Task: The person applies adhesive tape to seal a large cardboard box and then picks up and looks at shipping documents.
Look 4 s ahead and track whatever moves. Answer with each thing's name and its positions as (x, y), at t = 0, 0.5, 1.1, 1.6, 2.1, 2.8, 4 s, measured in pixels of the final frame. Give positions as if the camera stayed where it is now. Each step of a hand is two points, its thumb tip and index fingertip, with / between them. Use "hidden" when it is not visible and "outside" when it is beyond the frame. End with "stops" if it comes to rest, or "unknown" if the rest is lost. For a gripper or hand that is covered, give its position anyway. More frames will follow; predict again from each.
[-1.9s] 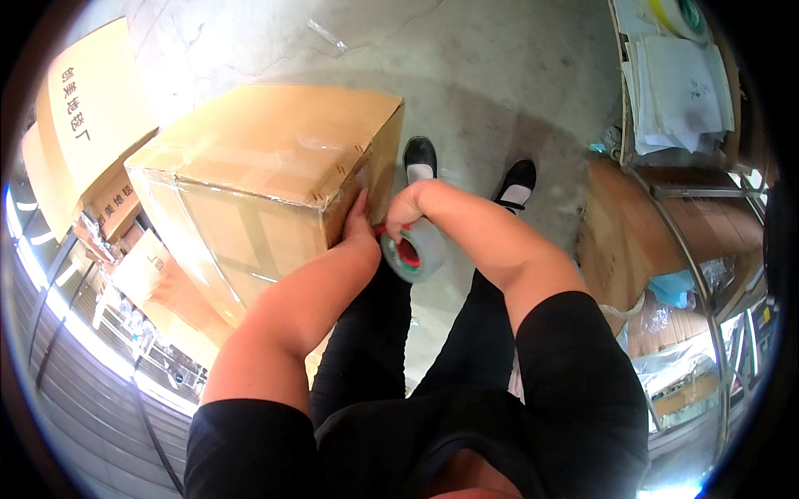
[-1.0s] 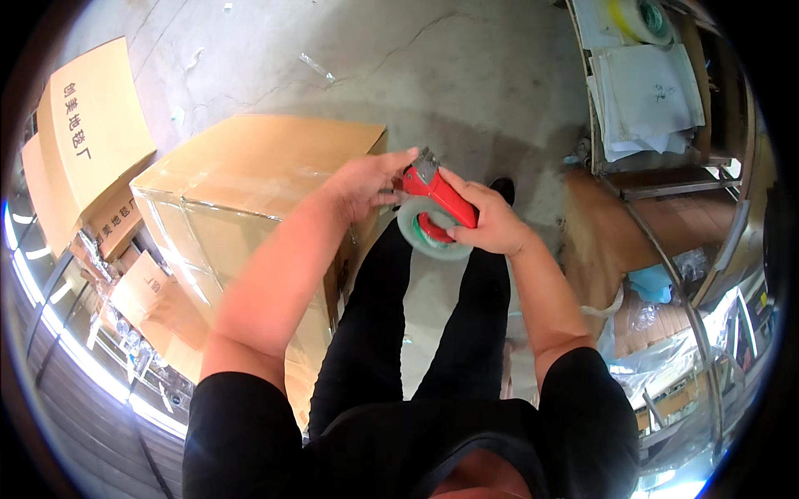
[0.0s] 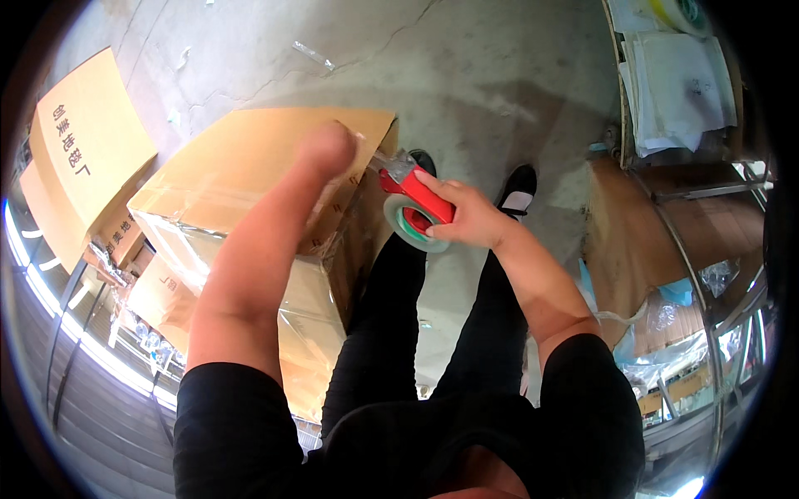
red tape dispenser with clear tape: (416, 207) (421, 240) (430, 248) (412, 248) (464, 239) (423, 225) (427, 256)
left hand: (343, 134)/(330, 140) (287, 144)/(274, 116) (358, 236)/(380, 200) (350, 254)/(368, 228) (390, 224)/(378, 210) (377, 150)/(388, 170) (321, 138)/(308, 150)
right hand: (438, 235)/(422, 178) (436, 250)/(412, 215) (447, 267)/(424, 226) (404, 240)/(396, 236) (473, 231)/(454, 213) (447, 254)/(429, 189) (451, 284)/(444, 232)

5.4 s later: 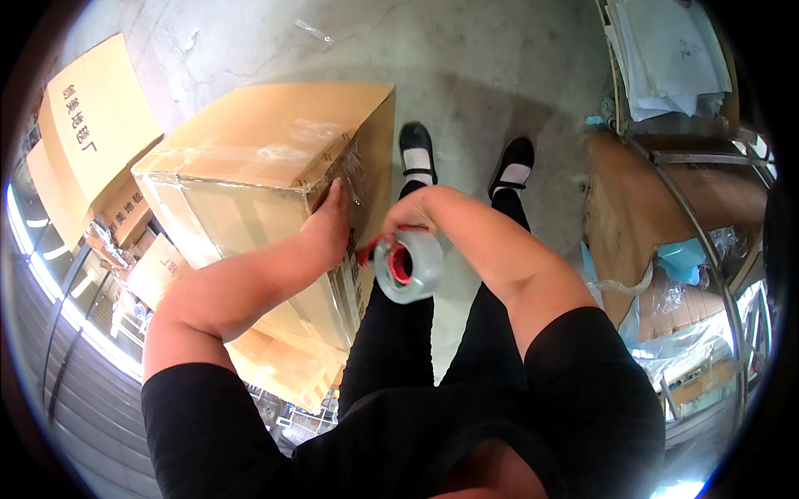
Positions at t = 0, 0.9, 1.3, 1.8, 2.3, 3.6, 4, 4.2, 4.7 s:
red tape dispenser with clear tape: (403, 262) (421, 191) (411, 217) (391, 223) (418, 247) (423, 225) (422, 211) (409, 216) (373, 254)
left hand: (336, 255)/(340, 218) (385, 125)/(395, 153) (282, 116)/(267, 128) (348, 207)/(357, 154) (361, 245)/(371, 203) (390, 203)/(385, 212) (371, 172)/(370, 175) (320, 126)/(319, 127) (261, 153)/(257, 129)
right hand: (394, 248)/(384, 244) (447, 224)/(430, 165) (430, 235)/(407, 191) (402, 236)/(379, 194) (422, 254)/(394, 225) (454, 256)/(435, 193) (449, 247)/(436, 181) (438, 249)/(420, 184) (391, 264)/(364, 216)

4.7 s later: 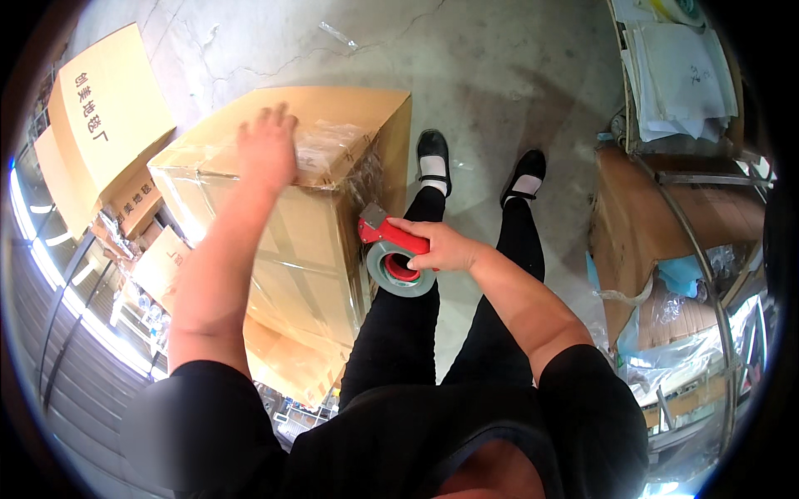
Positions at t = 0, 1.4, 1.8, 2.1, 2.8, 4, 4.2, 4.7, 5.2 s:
large taped cardboard box: (290, 200) (278, 206) (275, 219) (292, 248) (284, 283) (280, 329) (281, 333) (296, 335) (391, 382)
red tape dispenser with clear tape: (397, 256) (498, 282) (528, 279) (467, 252) (186, 88) (194, 345) (200, 359) (164, 400) (277, 485)
left hand: (293, 151)/(290, 127) (356, 149)/(344, 141) (351, 136)/(339, 125) (369, 223)/(343, 186) (319, 340)/(296, 314) (323, 463)/(322, 464) (321, 463)/(324, 458) outside/(373, 478) outside/(412, 477)
right hand: (414, 267)/(391, 219) (517, 257)/(497, 247) (564, 257)/(538, 253) (482, 251)/(448, 220) (138, 83)/(173, 93) (181, 348)/(189, 324) (189, 360)/(193, 341) (152, 398)/(155, 383) (259, 467)/(266, 463)

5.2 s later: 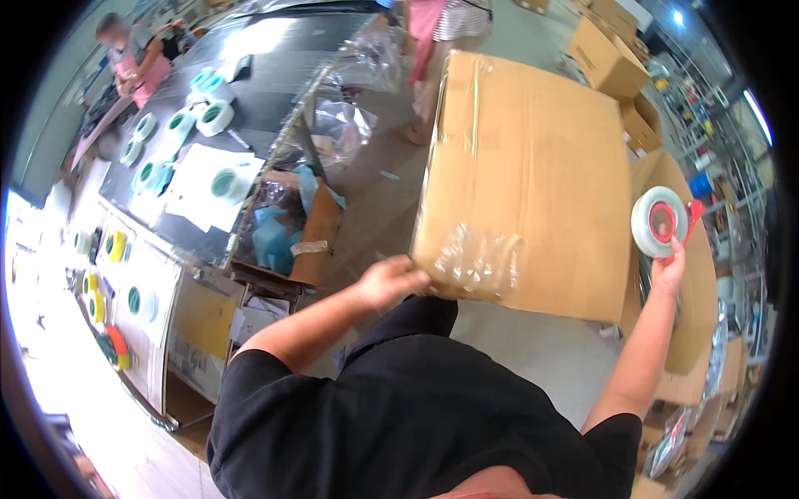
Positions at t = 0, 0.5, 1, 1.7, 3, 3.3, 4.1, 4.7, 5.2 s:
large taped cardboard box: (524, 187) (435, 106) stops
red tape dispenser with clear tape: (663, 222) (562, 215) (415, 105) (287, 83) (262, 86) stops
printed shipping label: (215, 185) (215, 185) (215, 185) (215, 185) (215, 185) (215, 185) (208, 192) (205, 192) (180, 196)
left hand: (428, 281)/(423, 271) (431, 270)/(429, 263) (322, 171)/(327, 193) (289, 174)/(298, 180) (194, 221)/(203, 230) (195, 207)/(190, 218) (214, 201)/(187, 187) (216, 209)/(189, 197) (175, 215)/(155, 225)
right hand: (673, 242)/(670, 230) (584, 238)/(575, 216) (460, 130)/(445, 114) (300, 78)/(295, 76) (283, 77)/(295, 70) (226, 172)/(218, 153) (233, 179)/(229, 172) (229, 172)/(226, 168) (234, 183)/(235, 176)

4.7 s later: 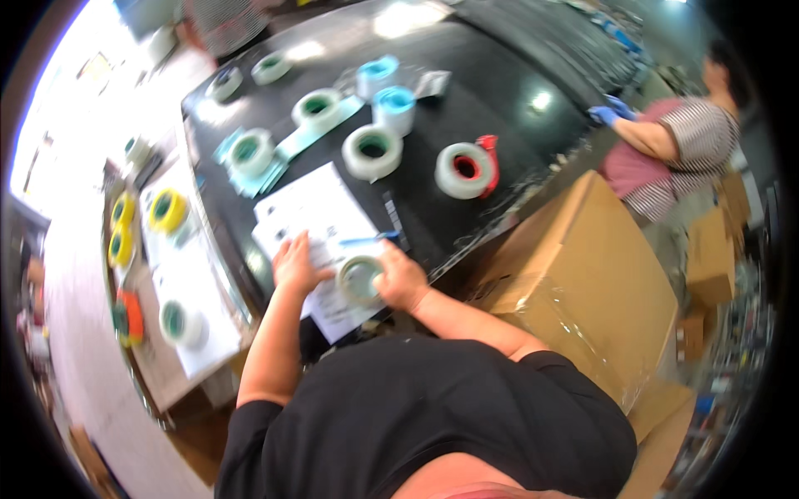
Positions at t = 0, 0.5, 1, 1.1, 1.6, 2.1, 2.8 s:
printed shipping label: (332, 272) (297, 253) (334, 234) (347, 236) (403, 260) (340, 306) (288, 299)
left hand: (329, 275)/(301, 232) (274, 249)/(241, 235) (297, 232)/(284, 199) (307, 228)/(291, 197) (395, 268)/(396, 235) (359, 287)/(353, 272) (207, 331)/(209, 315)
right hand: (377, 277)/(372, 257) (372, 276)/(374, 259) (366, 259)/(371, 200) (373, 262)/(366, 223) (412, 266)/(403, 252) (375, 282)/(378, 276) (344, 270)/(327, 258)

